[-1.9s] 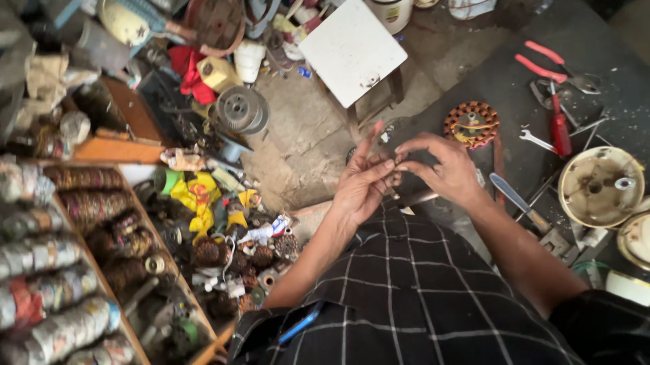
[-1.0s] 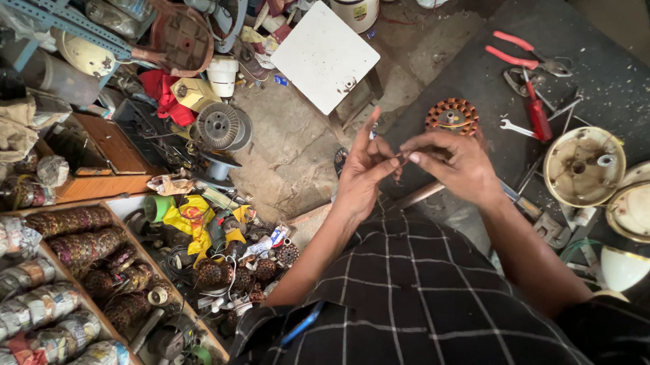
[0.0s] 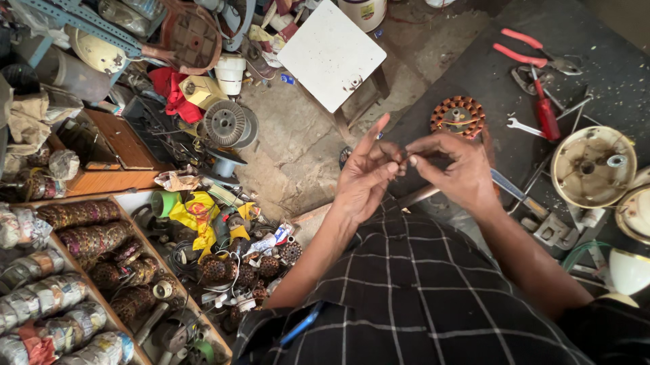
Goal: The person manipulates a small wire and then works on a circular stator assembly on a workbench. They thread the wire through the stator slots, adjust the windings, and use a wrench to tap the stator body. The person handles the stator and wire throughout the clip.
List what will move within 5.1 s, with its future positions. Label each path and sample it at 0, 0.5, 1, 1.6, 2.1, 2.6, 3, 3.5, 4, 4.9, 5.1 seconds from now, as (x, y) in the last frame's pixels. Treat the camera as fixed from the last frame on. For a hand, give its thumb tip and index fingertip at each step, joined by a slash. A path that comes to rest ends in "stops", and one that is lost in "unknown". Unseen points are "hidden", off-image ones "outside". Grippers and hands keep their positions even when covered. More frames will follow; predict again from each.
thin copper wire: (403, 160) (400, 168) (395, 172) (394, 169) (402, 183) (397, 187) (393, 190) (398, 169) (395, 174) (392, 172) (388, 171)
left hand: (396, 167)/(387, 117) (393, 176)/(381, 123) (392, 177)/(378, 126) (394, 174)/(374, 124) (402, 189)/(393, 137) (396, 185)/(402, 141) (392, 181)/(390, 139) (388, 175)/(375, 135) (382, 178)/(379, 142) (384, 183)/(379, 146) (378, 182)/(371, 145)
right hand: (415, 161)/(413, 147) (409, 167)/(411, 156) (404, 175)/(407, 164) (408, 167)/(404, 157) (406, 182)/(403, 177) (406, 173)/(404, 165) (396, 189)/(396, 189) (414, 150)/(411, 144) (413, 161)/(403, 151) (410, 162)/(403, 144) (403, 167)/(399, 146)

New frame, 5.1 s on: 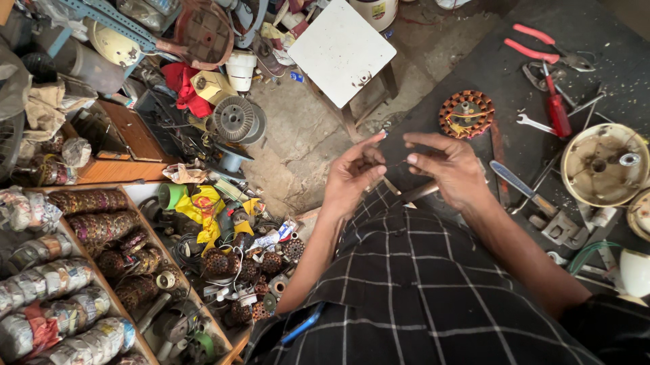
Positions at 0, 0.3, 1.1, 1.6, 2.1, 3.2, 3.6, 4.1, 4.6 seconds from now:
thin copper wire: (397, 163) (397, 165) (394, 167) (401, 166) (406, 168) (424, 180) (427, 209) (411, 197) (398, 200)
left hand: (386, 173)/(380, 136) (386, 177)/(384, 139) (385, 165)/(379, 133) (395, 173)/(387, 135) (401, 163)/(398, 129) (425, 168)/(454, 152) (425, 207)/(460, 197) (418, 198)/(447, 201) (416, 198)/(430, 205)
right hand: (412, 159)/(408, 139) (415, 158)/(407, 140) (406, 166)/(402, 141) (409, 164)/(402, 153) (418, 167)/(430, 161) (427, 192)/(434, 190) (432, 220)/(437, 215) (398, 197)/(405, 201) (389, 203)/(397, 206)

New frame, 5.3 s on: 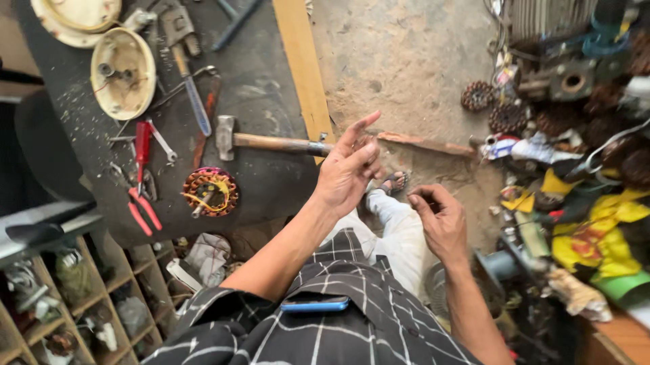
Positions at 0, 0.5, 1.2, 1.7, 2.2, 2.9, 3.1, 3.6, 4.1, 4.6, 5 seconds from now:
thin copper wire: hidden hidden hidden (296, 241) (302, 234) (306, 244) (302, 245) (316, 251) (316, 246) (333, 246) (329, 250)
left hand: (373, 149)/(376, 113) (374, 174)/(388, 137) (255, 225)/(246, 190) (287, 225)/(295, 213) (293, 232)/(301, 224) (301, 245)/(306, 246) (300, 247)/(308, 248) (306, 257)/(313, 264) (312, 252)/(311, 246) (312, 251)/(310, 248) (312, 257)/(314, 253)
right hand: (413, 197)/(413, 194) (389, 222)/(391, 218) (322, 268)/(323, 262) (297, 246)/(299, 237) (308, 247)/(308, 238) (308, 253)/(309, 247) (303, 255)/(302, 249) (325, 251)/(324, 245) (319, 253)/(320, 247) (352, 251)/(351, 244) (345, 255)/(345, 248)

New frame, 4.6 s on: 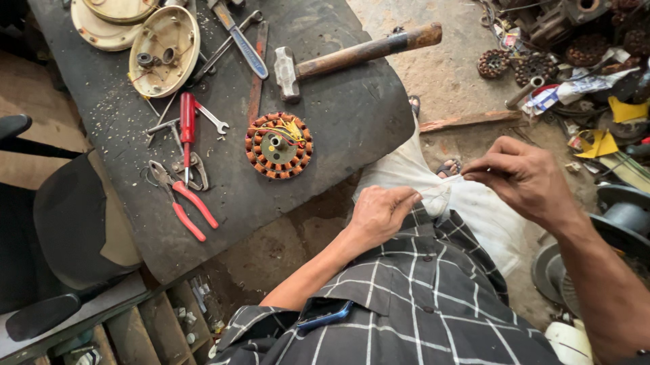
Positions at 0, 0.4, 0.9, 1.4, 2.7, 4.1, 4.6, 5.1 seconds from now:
thin copper wire: (443, 182) (442, 185) (432, 187) (422, 188) (388, 121) (296, 106) (291, 96) hidden
round copper-wound stator with shaft: (278, 146) (278, 146) (278, 146) (278, 146) (316, 137) (324, 143) (318, 142) (315, 136)
left hand: (418, 197)/(412, 202) (424, 202)/(420, 203) (413, 190)/(409, 193) (418, 197)/(423, 201) (301, 98)/(300, 82) (309, 121)/(308, 95) (308, 110)/(311, 88) (303, 98)/(314, 100)
right hand: (470, 181)/(466, 170) (466, 184)/(463, 172) (484, 164)/(491, 151) (438, 189)/(430, 180) (424, 120)/(405, 109) (300, 92)/(301, 95) (290, 75)/(292, 89) (284, 86)/(287, 86)

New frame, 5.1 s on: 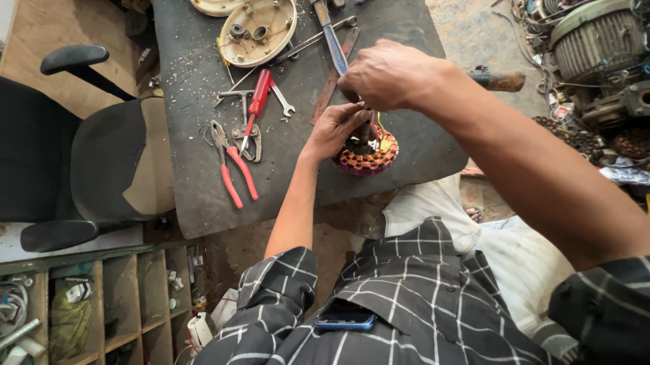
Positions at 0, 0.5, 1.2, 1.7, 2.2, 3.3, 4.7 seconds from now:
round copper-wound stator with shaft: (367, 148) (367, 145) (367, 144) (366, 143) (366, 141) (368, 147) (361, 134)
left hand: (372, 110)/(379, 115) (376, 101)/(392, 94) (374, 99)/(389, 93) (372, 96)/(390, 93) (373, 95)/(390, 91) (369, 116)/(371, 106) (380, 124)/(383, 110)
right hand: (360, 94)/(361, 94) (367, 91)/(356, 89) (372, 86)/(363, 82) (371, 87)/(371, 80) (365, 78)/(365, 75) (372, 108)/(363, 100) (366, 136)/(372, 122)

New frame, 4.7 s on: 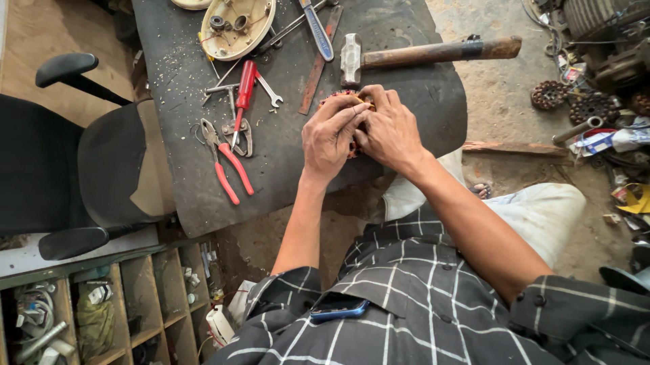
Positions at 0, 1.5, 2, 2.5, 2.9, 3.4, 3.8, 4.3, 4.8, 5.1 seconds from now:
left hand: (363, 115)/(365, 101) (370, 121)/(329, 70) (368, 134)/(312, 84) (380, 160)/(344, 126) (363, 151)/(330, 126) (365, 151)/(326, 125) (359, 147)/(325, 124) (356, 148)/(320, 124) (365, 150)/(328, 123) (369, 150)/(331, 121)
right hand: (355, 127)/(360, 112) (360, 134)/(363, 113) (385, 120)/(383, 106) (377, 159)/(376, 146) (371, 128)/(367, 118) (357, 129)/(363, 118) (351, 126)/(363, 114) (352, 128)/(356, 111) (359, 129)/(358, 109) (357, 130)/(360, 110)

